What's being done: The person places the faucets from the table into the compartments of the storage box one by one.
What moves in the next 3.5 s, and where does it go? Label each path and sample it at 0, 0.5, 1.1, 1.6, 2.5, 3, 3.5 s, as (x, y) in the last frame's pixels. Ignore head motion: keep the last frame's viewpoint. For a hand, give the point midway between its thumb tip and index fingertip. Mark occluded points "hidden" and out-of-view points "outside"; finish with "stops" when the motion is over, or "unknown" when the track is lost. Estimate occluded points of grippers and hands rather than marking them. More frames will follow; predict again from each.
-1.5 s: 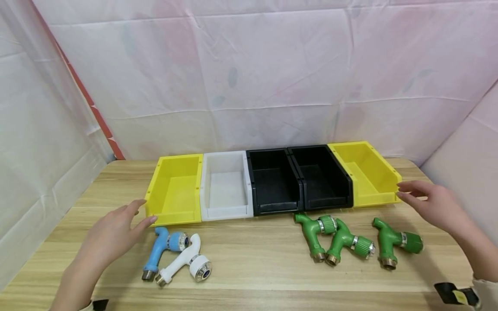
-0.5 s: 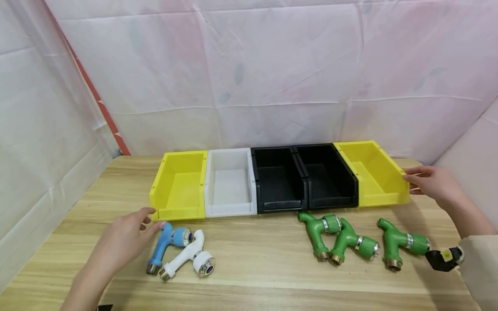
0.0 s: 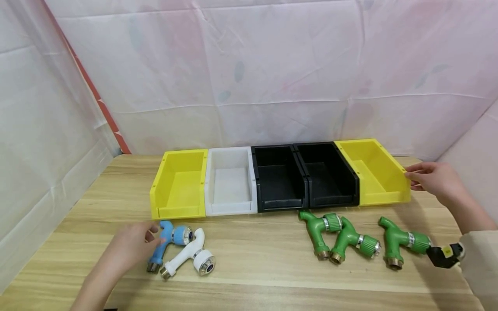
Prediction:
blue faucet: (169, 237) (169, 237) (168, 237) (164, 240) (169, 219) (170, 205) (174, 197)
left hand: (166, 239) (165, 259) (162, 263) (156, 263) (161, 244) (164, 229) (168, 221)

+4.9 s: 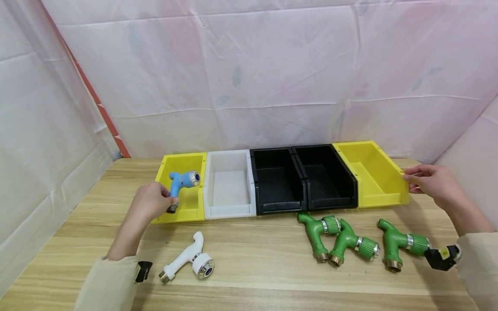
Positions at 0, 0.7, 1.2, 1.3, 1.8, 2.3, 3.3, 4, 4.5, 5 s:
left hand: (178, 205) (178, 204) (181, 200) (182, 200) (182, 201) (180, 200) (186, 205) (195, 230) (200, 239) (211, 234)

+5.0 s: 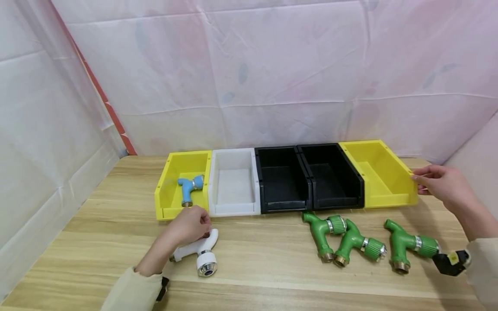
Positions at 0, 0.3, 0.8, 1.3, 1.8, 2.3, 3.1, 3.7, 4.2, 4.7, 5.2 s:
white faucet: (202, 248) (203, 247) (203, 246) (203, 246) (203, 247) (203, 246) (208, 224) (214, 208) (220, 196) (223, 188) (227, 180)
left hand: (215, 232) (220, 230) (196, 238) (187, 250) (188, 255) (186, 258) (196, 241) (203, 229) (212, 217) (219, 206) (226, 197)

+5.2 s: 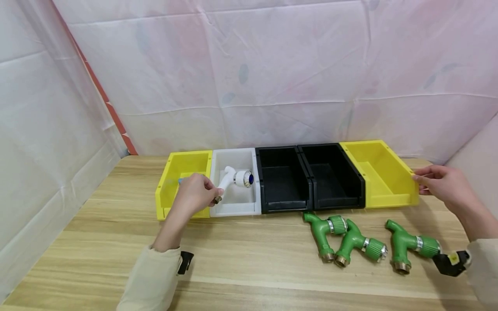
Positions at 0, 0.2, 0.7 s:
left hand: (227, 197) (228, 194) (231, 188)

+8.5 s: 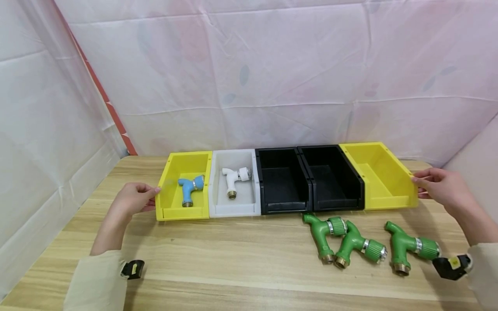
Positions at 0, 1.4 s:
right hand: (425, 179) (433, 191)

